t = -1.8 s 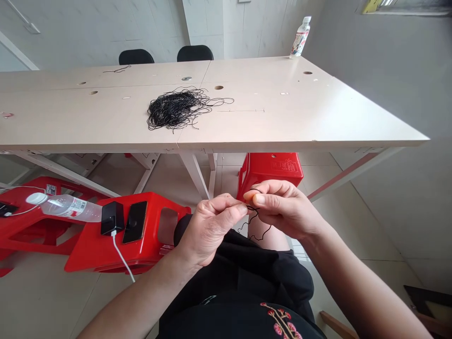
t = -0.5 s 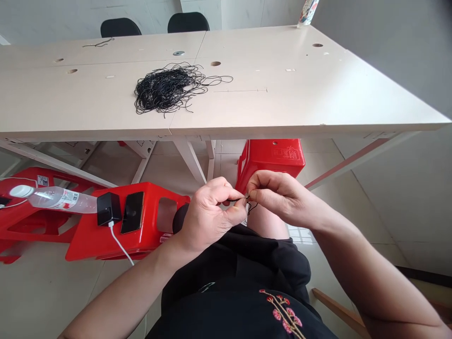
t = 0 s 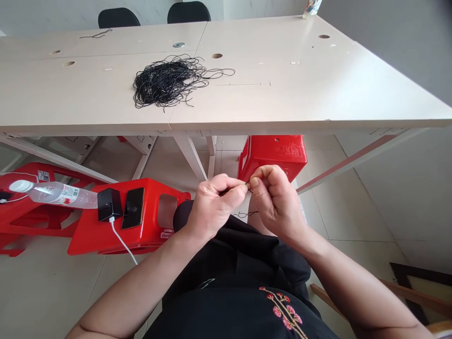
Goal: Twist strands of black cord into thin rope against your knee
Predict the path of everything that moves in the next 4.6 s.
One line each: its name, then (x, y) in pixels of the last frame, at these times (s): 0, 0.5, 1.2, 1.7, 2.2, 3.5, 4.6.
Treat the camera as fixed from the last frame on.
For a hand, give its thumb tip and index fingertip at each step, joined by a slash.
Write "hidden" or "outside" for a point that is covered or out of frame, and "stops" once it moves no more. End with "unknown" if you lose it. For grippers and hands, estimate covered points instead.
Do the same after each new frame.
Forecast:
black cord strands: (249, 186) (244, 186) (249, 194) (263, 212) (256, 210) (268, 203) (254, 204)
left hand: (248, 188)/(248, 197) (241, 184)/(233, 195) (245, 191)/(247, 194) (257, 208)/(257, 213) (255, 205)/(252, 212) (263, 195)/(265, 203) (259, 192)/(255, 196)
right hand: (252, 182)/(253, 184) (249, 185)/(254, 177) (249, 202)/(251, 191) (271, 185)/(268, 190) unknown

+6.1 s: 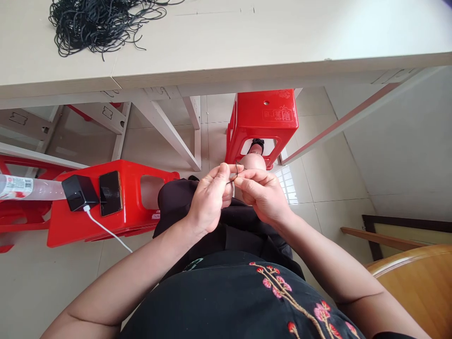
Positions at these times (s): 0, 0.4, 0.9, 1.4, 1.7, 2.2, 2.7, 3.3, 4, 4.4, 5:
black cord strands: (234, 177) (232, 176) (232, 178) (247, 192) (247, 193) (260, 197) (260, 196) (246, 187) (235, 177) (233, 176) (237, 173)
left hand: (233, 164)/(242, 170) (234, 165)/(234, 169) (234, 170)/(232, 175) (238, 188)/(237, 192) (249, 191)/(252, 194) (254, 199)/(252, 203) (248, 198)/(246, 203) (249, 187)/(244, 191) (235, 176)/(231, 180) (232, 175)/(227, 177) (235, 172)/(230, 175)
right hand: (237, 180)/(238, 183) (234, 184)/(232, 184) (236, 183)/(234, 184) (295, 200)/(294, 183) (247, 199)/(239, 191) (270, 191)/(271, 196) (286, 190)/(287, 187) (245, 170)/(252, 152) (227, 154)/(236, 141) (222, 151)/(234, 146) (231, 147)/(239, 153)

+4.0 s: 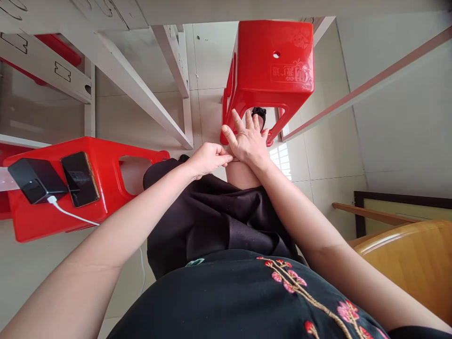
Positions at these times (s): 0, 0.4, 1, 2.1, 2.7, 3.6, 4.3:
black cord strands: (234, 158) (231, 157) (235, 153) (231, 152) (242, 152) (239, 163) (247, 153)
left hand: (233, 158)/(228, 162) (230, 156)/(223, 159) (233, 153)/(227, 156) (226, 141)/(228, 151) (242, 155)/(241, 156) (240, 152)/(241, 159) (248, 154)/(246, 156)
right hand: (223, 129)/(235, 111) (217, 124)/(232, 118) (228, 118)/(237, 128) (232, 113)/(238, 132) (236, 110)/(240, 124) (243, 109)/(242, 121) (249, 106)/(243, 115)

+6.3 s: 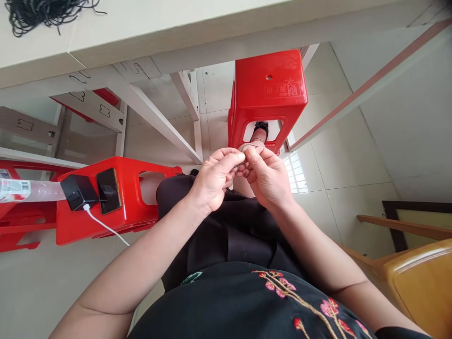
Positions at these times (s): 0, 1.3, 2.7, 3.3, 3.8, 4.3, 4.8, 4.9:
black cord strands: (244, 153) (231, 173) (232, 174) (227, 173) (215, 171) (211, 183) (211, 159) (208, 155)
left hand: (244, 154)/(237, 157) (232, 159)/(225, 166) (232, 166)/(225, 171) (212, 168)/(208, 173) (223, 169)/(215, 175) (209, 173)/(218, 160) (189, 165)/(195, 162) (185, 162)/(190, 160)
right hand: (248, 147)/(251, 161) (221, 176)/(244, 188) (250, 131)/(250, 155) (341, 150)/(347, 135) (212, 181)/(213, 177) (220, 184)/(220, 182) (228, 160)/(232, 161) (227, 155)/(231, 155)

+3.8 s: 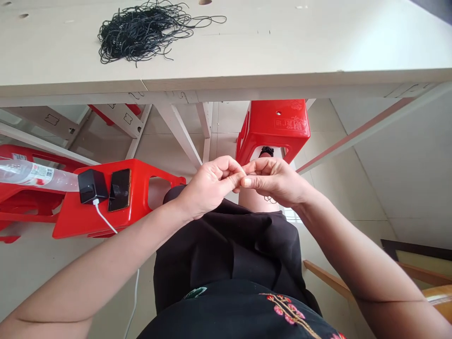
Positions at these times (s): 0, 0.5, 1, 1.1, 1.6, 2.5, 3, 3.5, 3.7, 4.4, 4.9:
black cord strands: (244, 177) (236, 187) (239, 168) (238, 164) (231, 156) (197, 16) (200, 31) (201, 34) (201, 35) (221, 66) (260, 155)
left hand: (250, 176)/(242, 180) (236, 178)/(243, 170) (223, 169)/(226, 169) (221, 167)/(222, 167) (212, 158)/(218, 157) (188, 22)/(177, 18) (190, 37)/(181, 27) (191, 42)/(186, 30) (192, 44)/(188, 33) (231, 52)/(227, 72) (245, 148)/(241, 154)
right hand: (244, 183)/(241, 181) (245, 188)/(243, 188) (254, 170)/(255, 172) (253, 166)/(255, 167) (248, 157)/(251, 159) (213, 22)/(219, 20) (212, 37)/(219, 23) (212, 40)/(221, 23) (214, 40)/(218, 26) (224, 63)/(232, 78) (358, 154)/(358, 152)

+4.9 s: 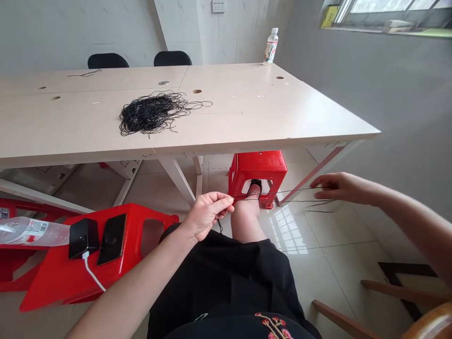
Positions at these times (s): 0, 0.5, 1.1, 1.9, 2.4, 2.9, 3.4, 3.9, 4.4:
black cord strands: (247, 199) (252, 204) (247, 212) (245, 218) (263, 225) (262, 231) (262, 241) (275, 232) (259, 231)
left hand: (235, 198)/(233, 201) (254, 204)/(254, 211) (248, 203)/(245, 206) (241, 203)/(239, 207) (258, 222)/(262, 225) (254, 231)/(256, 235) (260, 248)/(255, 253) (259, 233)/(254, 239) (262, 230)/(256, 237)
right hand: (317, 192)/(316, 191) (255, 212)/(250, 207) (256, 218)/(251, 221) (257, 224)/(253, 226) (289, 239)/(286, 200) (271, 228)/(270, 233) (270, 234)/(273, 241) (325, 223)/(323, 225) (253, 216)/(257, 202)

